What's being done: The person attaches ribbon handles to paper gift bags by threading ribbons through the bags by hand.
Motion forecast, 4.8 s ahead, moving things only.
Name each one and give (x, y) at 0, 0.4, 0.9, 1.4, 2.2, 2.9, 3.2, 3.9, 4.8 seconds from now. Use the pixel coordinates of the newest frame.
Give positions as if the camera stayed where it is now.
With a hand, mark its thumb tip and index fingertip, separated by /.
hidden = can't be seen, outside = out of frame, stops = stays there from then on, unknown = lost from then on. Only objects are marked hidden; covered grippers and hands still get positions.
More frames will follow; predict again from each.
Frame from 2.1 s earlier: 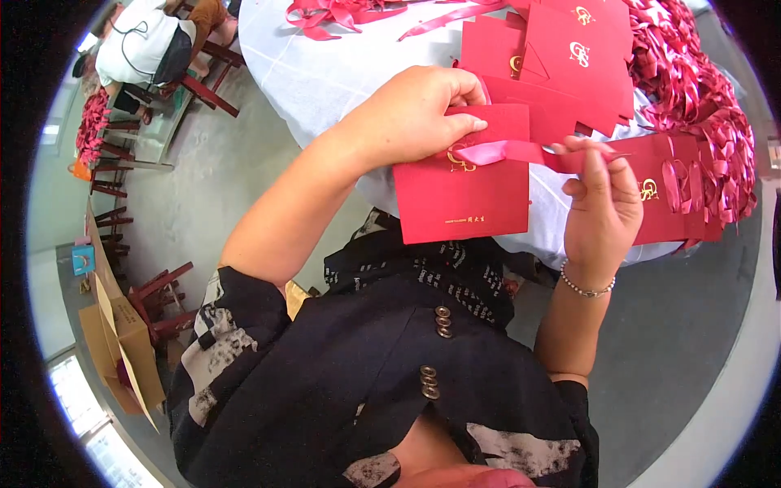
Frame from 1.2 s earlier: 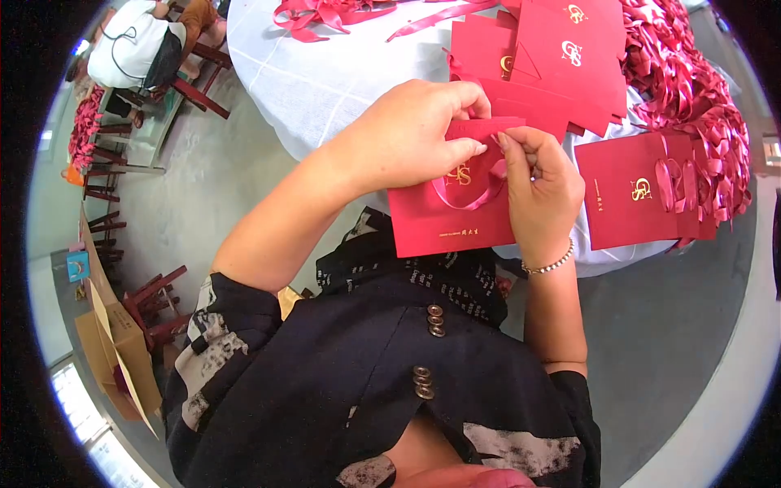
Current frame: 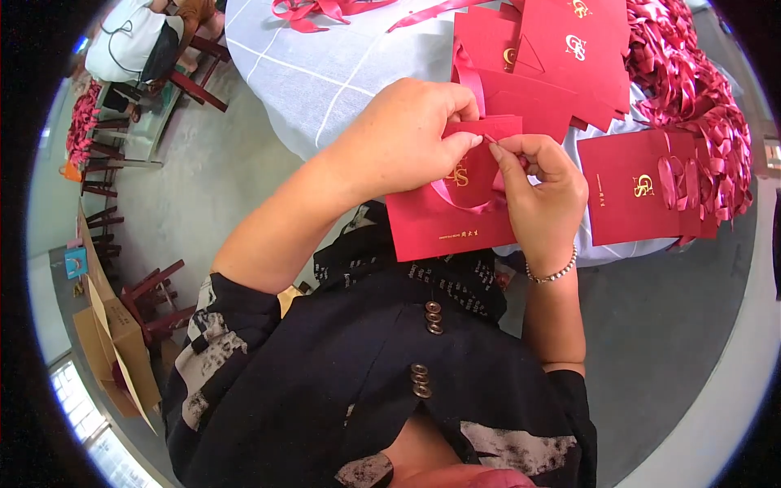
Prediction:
red paper gift bag with gold logo: (454, 192) (462, 193) (457, 193) (488, 204) (493, 214) (473, 237) (482, 231) (515, 288) (630, 254)
pink satin ribbon: (470, 209) (464, 213) (454, 219) (491, 215) (500, 148) (509, 168) (497, 198) (541, 239) (679, 238)
left hand: (471, 140)/(462, 124) (471, 144)/(472, 132) (461, 149)/(468, 137) (458, 183)/(481, 174) (462, 196)/(484, 183) (481, 201)/(486, 192) (485, 192)/(490, 185) (493, 268)/(496, 261) (641, 227)/(652, 220)
right hand: (496, 151)/(506, 153) (498, 145)/(506, 147) (494, 156)/(500, 154) (515, 155)/(523, 140) (492, 104)/(492, 118) (515, 68)/(516, 68) (488, 150)/(517, 175) (503, 136)/(488, 172) (645, 276)/(635, 226)

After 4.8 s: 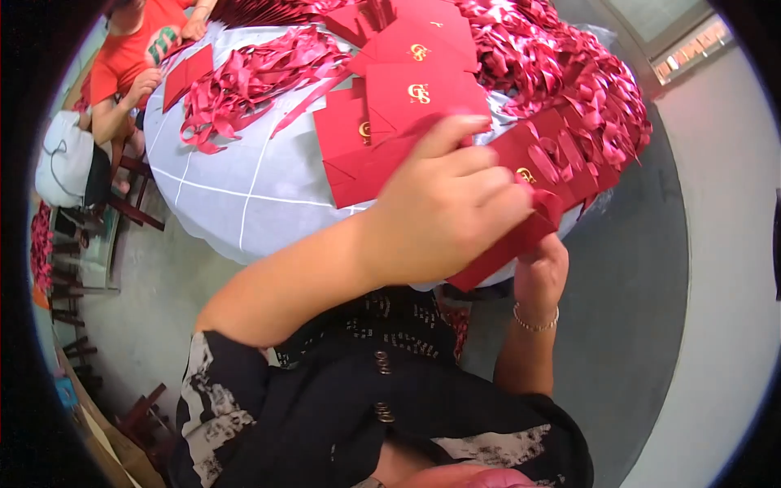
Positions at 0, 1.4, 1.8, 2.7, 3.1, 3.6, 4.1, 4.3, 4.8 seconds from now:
red paper gift bag with gold logo: (510, 242) (518, 167) stops
red paper gift bag with gold logo: (361, 149) (361, 149) (361, 149) (361, 149) (361, 149) (362, 159) (286, 167) (328, 190) (374, 209)
pink satin ribbon: hidden hidden hidden (532, 29) (479, 125) (453, 168) (444, 175) (440, 189) (381, 165)
left hand: (506, 215)/(508, 205) (362, 153)/(357, 116) (369, 185)/(338, 116) (358, 170)/(340, 148) (349, 165)/(341, 137) (341, 139)/(321, 112) (247, 137)/(246, 111) (284, 167)/(281, 135) (338, 193)/(340, 152)
right hand: (538, 252)/(516, 215) (559, 184)/(606, 180) (515, 110)/(533, 82) (531, 13)/(530, 13) (506, 123)/(503, 115) (438, 184)/(440, 154) (436, 190)/(432, 146) (438, 193)/(427, 169) (383, 173)/(390, 167)

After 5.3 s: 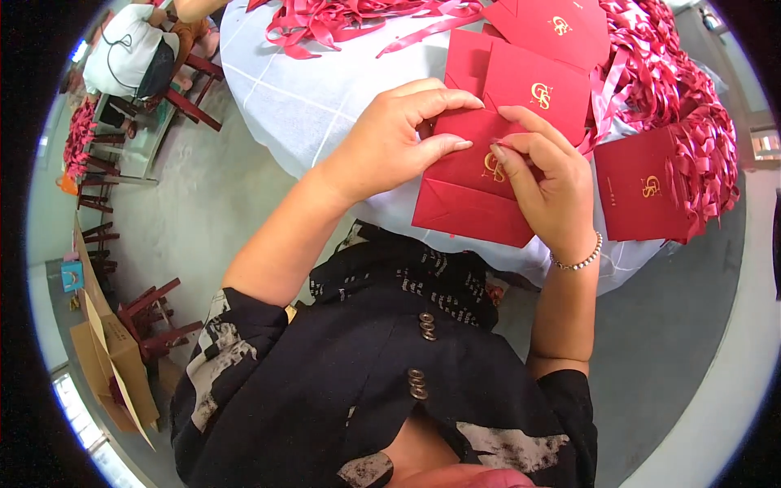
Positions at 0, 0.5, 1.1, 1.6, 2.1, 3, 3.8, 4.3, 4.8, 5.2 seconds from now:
red paper gift bag with gold logo: (481, 178) (477, 195) (483, 192) (476, 199) (469, 204) (491, 207) (511, 216) (450, 178) (452, 201) (446, 209)
pink satin ribbon: (503, 144) (499, 148) (571, 158) (572, 166) (572, 167) (591, 115) (508, 187) (491, 152) (529, 184) (516, 200)
left hand: (461, 146)/(479, 108) (460, 148)/(488, 113) (448, 156)/(458, 135) (445, 162)/(456, 139) (447, 166)/(455, 144) (461, 173)/(481, 156) (471, 192)/(478, 172) (407, 128)/(406, 123) (470, 133)/(463, 121) (467, 174)/(463, 147)
right hand: (501, 152)/(508, 145) (495, 162)/(506, 155) (498, 166)/(500, 150) (481, 166)/(483, 161) (476, 159)/(479, 158) (504, 166)/(517, 150) (521, 88)/(536, 89) (541, 182)/(551, 173) (578, 221)/(588, 210) (571, 222)/(580, 209)

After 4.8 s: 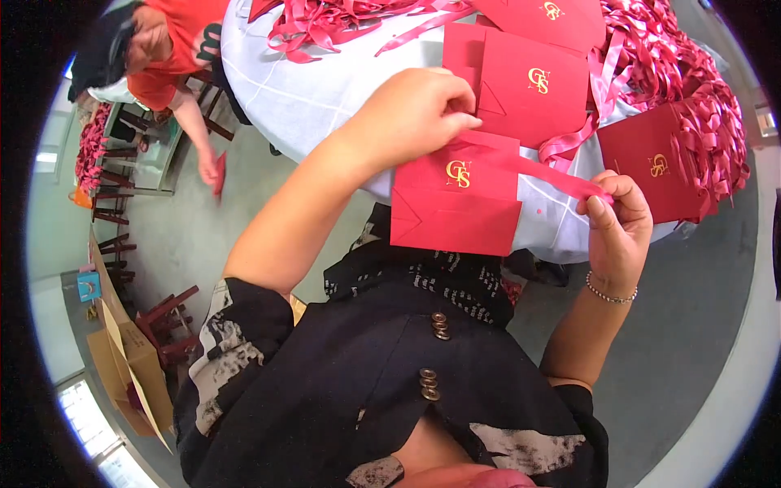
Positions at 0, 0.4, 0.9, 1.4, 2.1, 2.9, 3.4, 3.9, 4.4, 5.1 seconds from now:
red paper gift bag with gold logo: (456, 192) (452, 200) (469, 191) (471, 195) (478, 204) (471, 214) (462, 208) (465, 222) stops
pink satin ribbon: (531, 168) (520, 187) (531, 180) (524, 196) (510, 179) (493, 194) (479, 144) (483, 155) (487, 165) hidden
left hand: (468, 122)/(461, 111) (469, 164)/(463, 138) (471, 138)/(458, 142) (476, 138)/(465, 145) (463, 200)/(450, 164) (474, 177)/(426, 165) (479, 164)/(477, 138) (486, 167)/(488, 155) (480, 175)/(488, 154) (489, 182)/(497, 164)
right hand: (583, 202)/(594, 191) (578, 206)/(587, 191) (634, 201)/(640, 170) (612, 182)/(608, 161) (598, 168)/(585, 154) (510, 168)/(516, 165) (504, 154)/(508, 153) (511, 158)/(513, 156) (510, 169)/(511, 162) (506, 177)/(527, 168)

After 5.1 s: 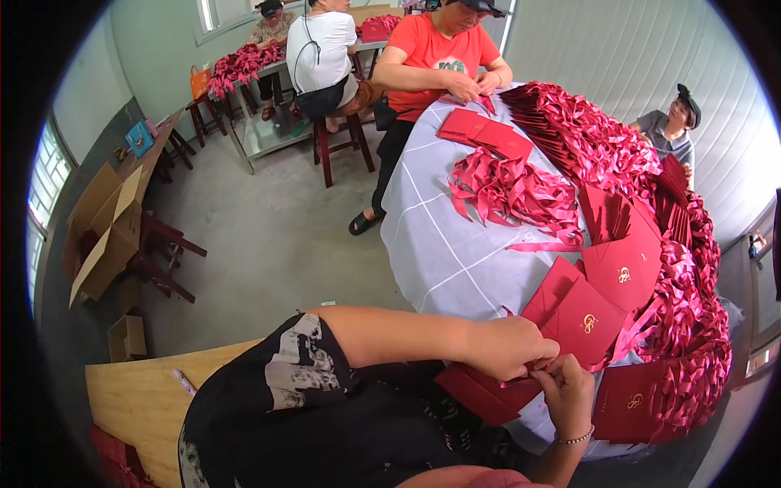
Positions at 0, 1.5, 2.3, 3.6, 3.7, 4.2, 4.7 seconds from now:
red paper gift bag with gold logo: (491, 390) (521, 403) (510, 416) (497, 446) (499, 447) (509, 410) (507, 415)
pink satin ribbon: hidden (536, 387) (518, 399) (523, 384) (525, 382) (530, 388) (520, 396)
left hand: (524, 372)/(536, 364) (492, 400)/(506, 399) (501, 399)/(505, 394) (491, 434)/(493, 427) (492, 434)/(493, 427) (500, 394)/(503, 386) (498, 400)/(504, 389)
right hand: (534, 374)/(550, 374) (564, 350)/(572, 350) (525, 318)/(514, 339) (542, 348)/(549, 344) (548, 346)/(556, 339) (548, 375)/(521, 376) (569, 388)/(556, 383)

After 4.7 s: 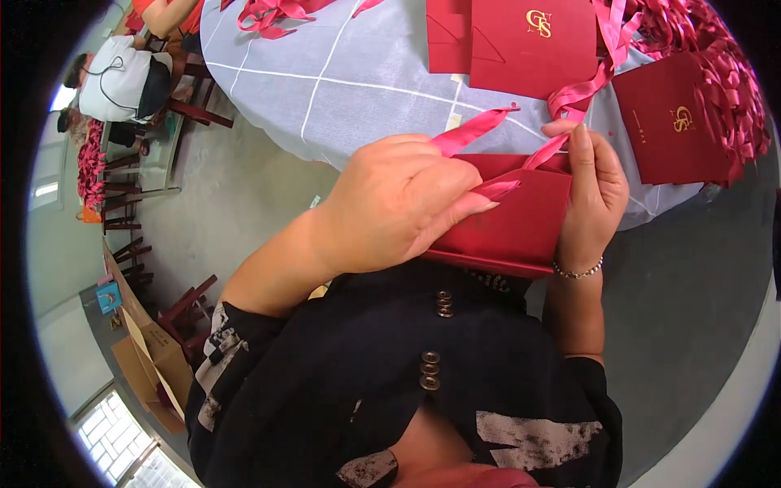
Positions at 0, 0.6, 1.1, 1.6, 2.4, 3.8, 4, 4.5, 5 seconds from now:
red paper gift bag with gold logo: (506, 220) (479, 214) (477, 218) (490, 218) (499, 245) (513, 116) (455, 105) (443, 95) (450, 108)
pink satin ribbon: (506, 181) (483, 178) (500, 154) (491, 227) (509, 182) (568, 40) (373, 93) (499, 18) (509, 27)
left hand: (475, 207)/(467, 189) (467, 177)/(466, 181) (470, 200)/(460, 205) (476, 206)/(471, 205) (485, 236)/(485, 231) (496, 217)/(462, 65) (429, 84)/(437, 72) (325, 10)/(353, 53) (419, 84)/(409, 47)
right hand: (577, 132)/(552, 131) (535, 163)/(557, 137) (493, 237)/(485, 200) (506, 228)/(516, 228) (526, 212)/(523, 181) (511, 195)/(535, 110) (456, 212)/(475, 156) (566, 143)/(577, 138) (571, 136)/(561, 105)

